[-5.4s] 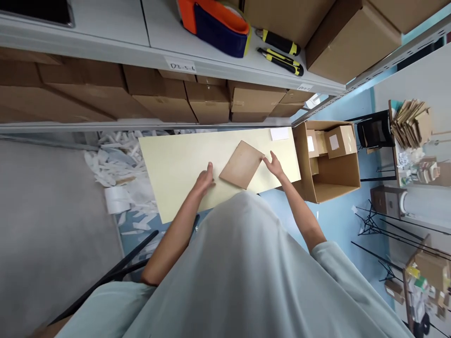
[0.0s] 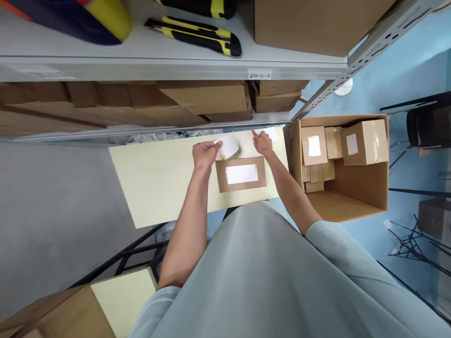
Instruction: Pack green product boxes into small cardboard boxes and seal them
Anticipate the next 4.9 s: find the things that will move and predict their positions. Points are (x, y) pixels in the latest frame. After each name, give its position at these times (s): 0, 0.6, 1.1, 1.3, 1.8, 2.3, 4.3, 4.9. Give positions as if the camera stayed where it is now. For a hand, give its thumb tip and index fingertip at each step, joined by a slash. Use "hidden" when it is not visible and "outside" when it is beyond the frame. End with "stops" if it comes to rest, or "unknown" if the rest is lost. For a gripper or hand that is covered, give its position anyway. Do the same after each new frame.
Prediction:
white label with yellow mark: (228, 146) (246, 211) (302, 211) (305, 221) (275, 220) (200, 242) (216, 209) (221, 197)
left hand: (222, 143)/(216, 151) (240, 196)/(236, 195) (272, 220)/(269, 209) (274, 225)/(266, 215) (259, 223)/(251, 216) (232, 218)/(231, 216) unknown
right hand: (254, 137)/(252, 130) (250, 201)/(258, 201) (292, 199)/(294, 200) (293, 204)/(296, 207) (272, 197)/(276, 196) (225, 224)/(235, 215) (252, 205)/(257, 203) (236, 208)/(235, 207)

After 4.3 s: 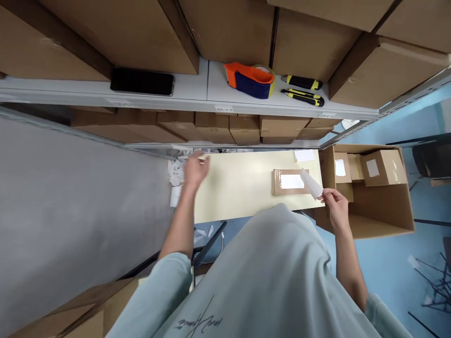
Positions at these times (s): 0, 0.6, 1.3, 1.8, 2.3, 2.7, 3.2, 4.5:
white label with yellow mark: (311, 184) (305, 178) (308, 183) (305, 183) (294, 196) (300, 200) (291, 177) (291, 178)
right hand: (323, 190)/(322, 192) (303, 197)/(300, 197) (315, 181)/(312, 184) (314, 182)/(315, 185) (305, 202)/(305, 209) (307, 196)/(307, 199) (293, 172)/(295, 172) (291, 170)/(292, 165)

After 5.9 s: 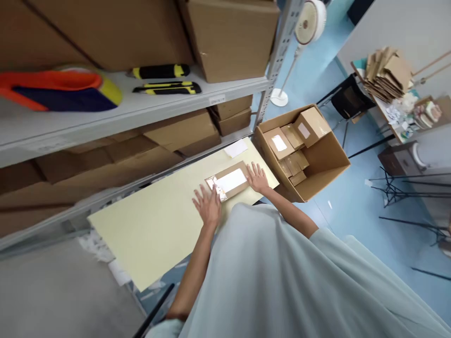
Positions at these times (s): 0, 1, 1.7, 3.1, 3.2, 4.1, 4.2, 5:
small taped cardboard box: (229, 182) (284, 183) (311, 175) (291, 176) (287, 174) (278, 175) (282, 177) (283, 178)
white label with yellow mark: (230, 180) (291, 177) (317, 167) (290, 168) (286, 166) (278, 167) (282, 169) hidden
left hand: (216, 194)/(210, 187) (283, 192)/(272, 188) (314, 179)/(305, 174) (291, 175)/(285, 175) (285, 172)/(280, 173) (275, 169)/(270, 167) (279, 168)/(274, 167) (283, 174)/(278, 171)
right hand: (246, 176)/(247, 166) (305, 198)/(303, 186) (326, 179)/(329, 173) (298, 168)/(296, 168) (294, 167)/(292, 167) (286, 172)/(285, 173) (287, 176)/(287, 177) (276, 175)/(277, 178)

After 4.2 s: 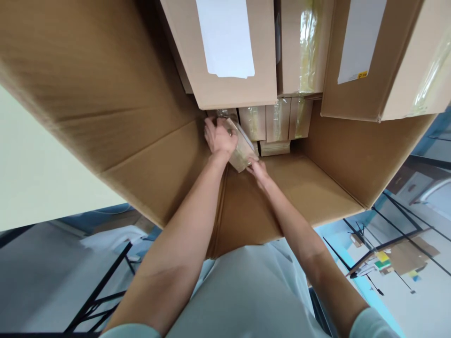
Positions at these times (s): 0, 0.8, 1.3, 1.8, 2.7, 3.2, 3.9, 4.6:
small taped cardboard box: (241, 146) (243, 150) (241, 159) (241, 159) (241, 159) hidden hidden hidden
left hand: (236, 132)/(227, 122) (239, 148)/(232, 136) (246, 188)/(244, 170) outside/(176, 292) unknown
right hand: (246, 156)/(246, 156) (222, 143)/(223, 149) (243, 162)/(241, 159) (256, 328)/(259, 268) outside unknown

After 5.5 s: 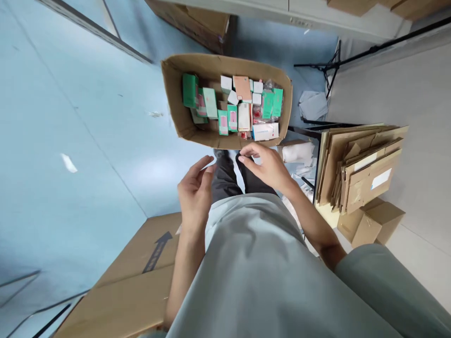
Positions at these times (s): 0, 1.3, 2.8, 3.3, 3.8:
peach product box: (242, 88) (236, 102) (240, 114) stops
green product box: (190, 90) (190, 90) (182, 91) (190, 101) (182, 109)
left hand: (213, 168)/(211, 158) (233, 112)/(232, 114) (182, 107)/(185, 107) (193, 116)/(189, 115) (189, 126)/(185, 125)
right hand: (236, 158)/(239, 159) (238, 104)/(240, 107) (187, 87)/(187, 76) (197, 99)/(196, 87) (191, 108)/(192, 83)

